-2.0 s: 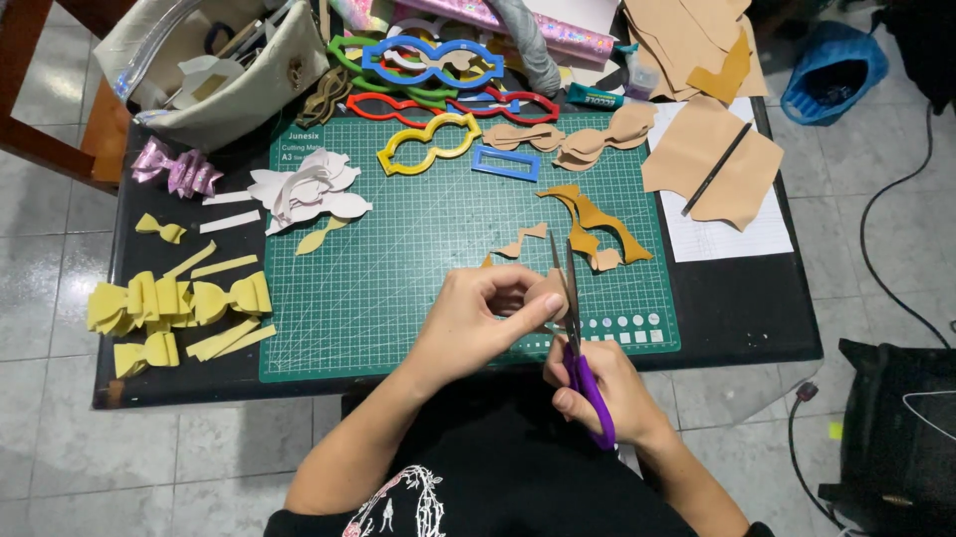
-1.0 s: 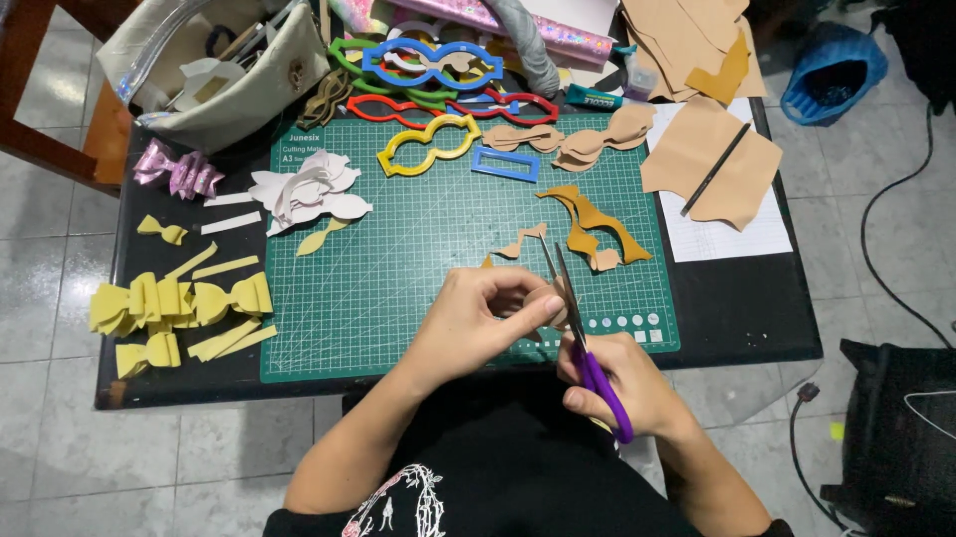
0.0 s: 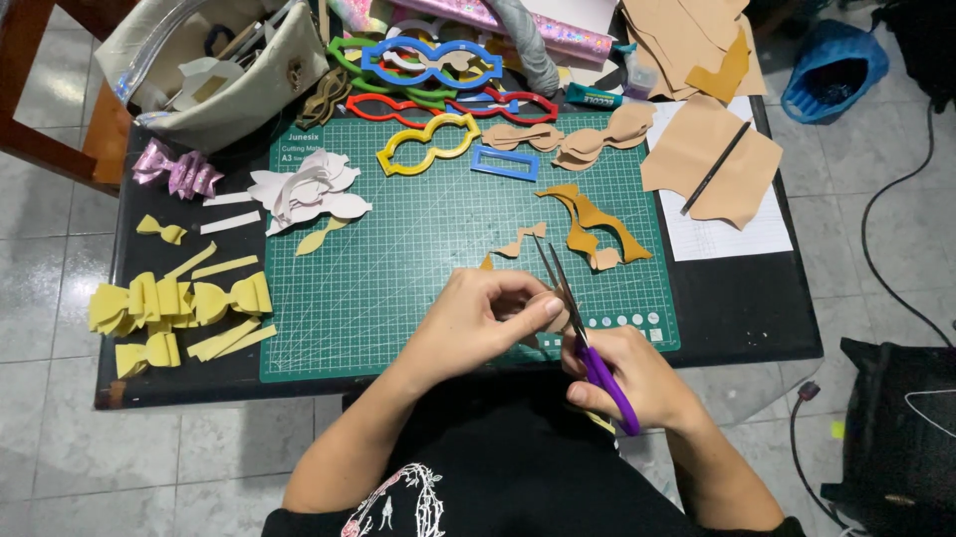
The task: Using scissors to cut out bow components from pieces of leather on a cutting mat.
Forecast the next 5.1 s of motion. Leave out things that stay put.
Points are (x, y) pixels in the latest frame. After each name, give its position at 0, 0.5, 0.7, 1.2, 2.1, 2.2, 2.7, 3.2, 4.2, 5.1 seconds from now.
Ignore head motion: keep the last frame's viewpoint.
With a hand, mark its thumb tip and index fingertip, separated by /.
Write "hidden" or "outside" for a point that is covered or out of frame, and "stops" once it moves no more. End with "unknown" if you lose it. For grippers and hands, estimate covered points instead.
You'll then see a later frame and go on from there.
purple-handled scissors: (583, 343) (570, 334) (567, 335) (568, 336) (569, 342) (566, 340) (563, 337) (557, 342) (705, 302) (700, 307)
tan leather bow cutout: (547, 316) (552, 333) (549, 334) (552, 336) (515, 285) (516, 288) (514, 292) (511, 296) (366, 334) (415, 334)
thin mustard leather scrap: hidden hidden hidden hidden (548, 305) (549, 308) (556, 313) (563, 318) (537, 293) (537, 293)
left hand: (558, 304)/(558, 315) (553, 294)/(565, 298) (552, 293)/(564, 297) (553, 295)/(564, 303) (547, 282)/(545, 288) (549, 285)/(548, 283) (550, 289)/(550, 294) (545, 294)/(545, 300) (363, 326)/(375, 326) (405, 320)/(401, 305)
right hand: (557, 396)/(585, 379) (537, 381)/(547, 400) (536, 376)/(538, 403) (533, 373)/(543, 405) (554, 397)/(559, 380) (547, 394)/(553, 376) (540, 385)/(549, 373) (527, 379)/(552, 384) (681, 344)/(715, 300) (546, 321)/(540, 256)

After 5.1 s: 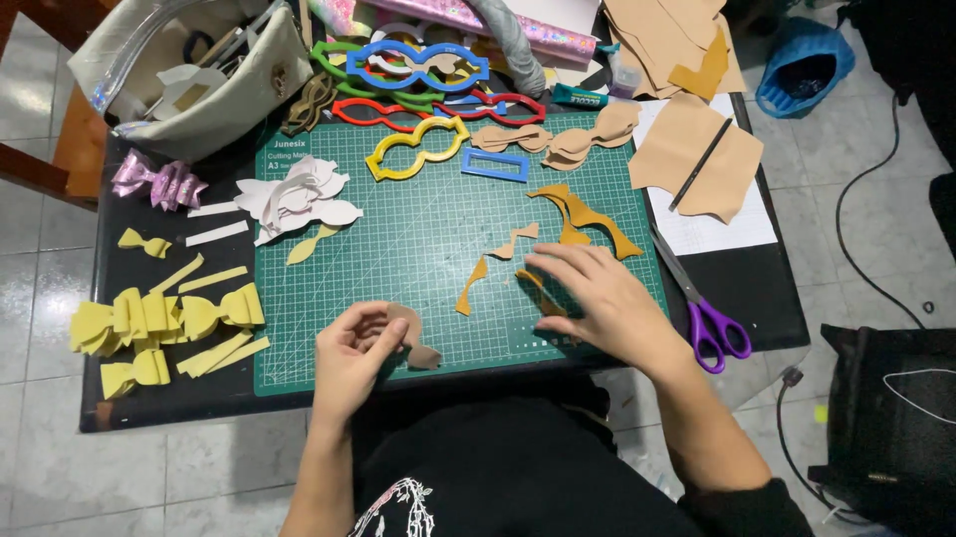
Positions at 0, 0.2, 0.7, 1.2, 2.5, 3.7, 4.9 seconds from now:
tan leather bow cutout: (411, 337) (412, 338) (409, 338) (408, 338) (417, 350) (480, 358) (587, 135)
tan and mustard wavy leather scrap: (494, 257) (479, 271) (490, 289) (618, 424) hidden hidden hidden
thin mustard leather scrap: (542, 297) (542, 297) (540, 320) hidden hidden hidden hidden
left hand: (400, 324)/(395, 309) (402, 326)/(394, 310) (401, 326)/(395, 310) (400, 326)/(398, 311) (412, 334)/(413, 326) (472, 358)/(479, 345) (481, 367)/(487, 353)
right hand: (541, 319)/(533, 255) (513, 309)/(492, 245) (524, 297)/(526, 288) (658, 417)/(658, 413) (567, 377)/(573, 369) (524, 348)/(503, 341) (602, 113)/(605, 107)

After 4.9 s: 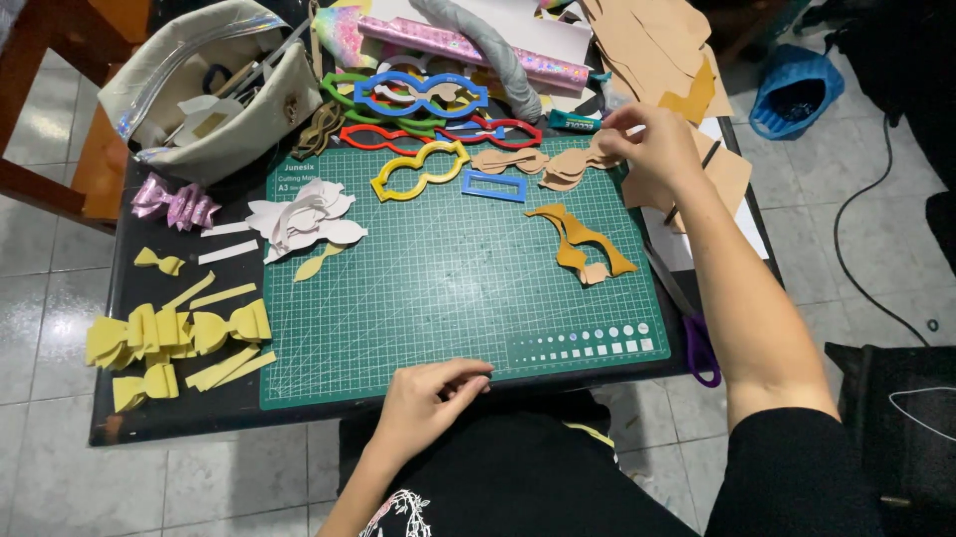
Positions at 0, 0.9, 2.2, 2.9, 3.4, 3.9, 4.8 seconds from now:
purple-handled scissors: (689, 316) (689, 316) (689, 316) (689, 316) (689, 316) (688, 320) (633, 372)
large mustard-backed leather offcut: (581, 243) (591, 245) (558, 268) (560, 266) (563, 267) (553, 257) (552, 252)
left hand: (485, 382)/(491, 369) (554, 314)/(562, 294) (564, 269)/(566, 259) (561, 271)/(565, 269) (552, 268)/(555, 268) (543, 250)/(542, 258) (539, 244)/(539, 252)
right hand: (601, 138)/(602, 133) (609, 289)/(616, 241) (573, 271)/(600, 236) (575, 262)/(594, 241) (578, 265)/(592, 240) (702, 372)/(709, 352) (603, 401)/(618, 392)

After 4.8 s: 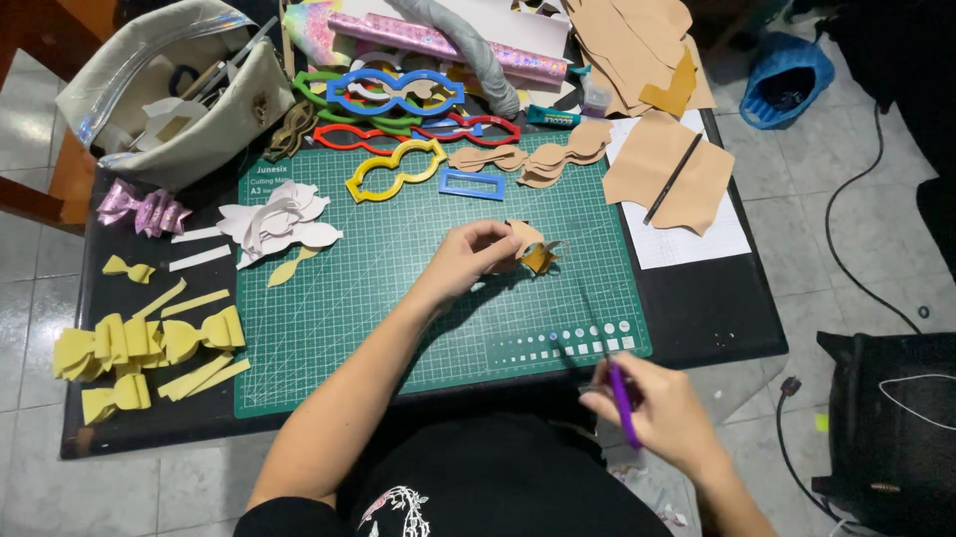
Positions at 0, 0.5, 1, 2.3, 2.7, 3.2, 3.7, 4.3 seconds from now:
purple-handled scissors: (612, 368) (564, 373) (554, 373) (541, 349) stops
large mustard-backed leather offcut: (532, 248) (531, 247) (523, 270) (527, 288) stops
left hand: (519, 240)/(520, 248) (519, 243)/(521, 246) (517, 272)/(518, 277) (532, 315)/(531, 320) stops
right hand: (586, 397)/(602, 388) (548, 415)/(555, 416) (548, 413)/(549, 418) (531, 395)/(537, 397) (532, 396)/(539, 398) (532, 395)/(543, 403) stops

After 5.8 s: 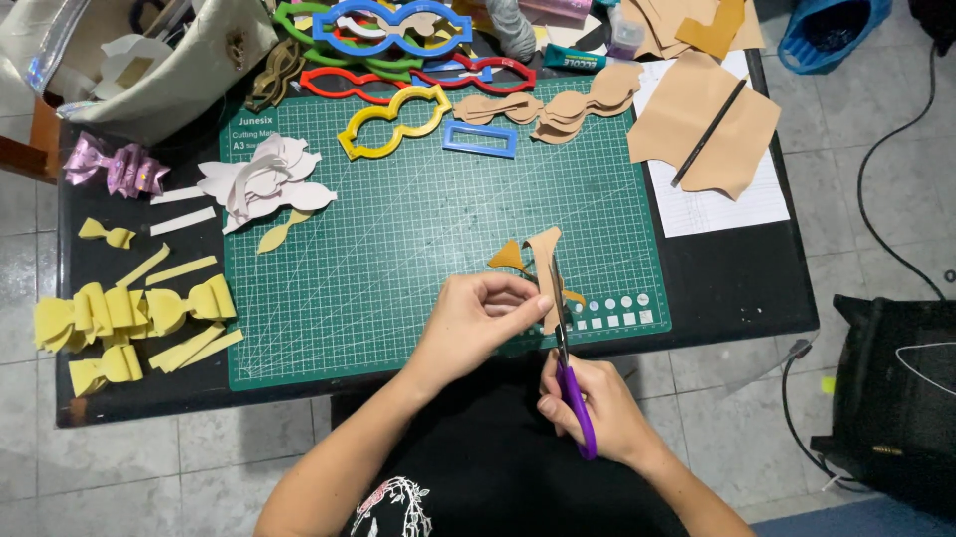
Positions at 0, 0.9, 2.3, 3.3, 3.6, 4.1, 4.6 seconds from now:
purple-handled scissors: (563, 359) (563, 358) (565, 356) (565, 357) (565, 357) (566, 354) (601, 342)
large mustard-backed leather offcut: (545, 274) (548, 276) (549, 274) (549, 271) (551, 271) (552, 268) (519, 251)
left hand: (548, 301)/(544, 304) (548, 299)/(548, 305) (551, 298)/(547, 303) (548, 297)/(546, 299) (549, 297)/(548, 302) (553, 297)/(547, 300) (473, 220)/(464, 219)
right hand: (534, 398)/(557, 403) (535, 397)/(557, 400) (533, 395)/(559, 400) (534, 399)/(556, 401) (534, 397)/(559, 401) (532, 396)/(562, 405) (574, 398)/(613, 371)

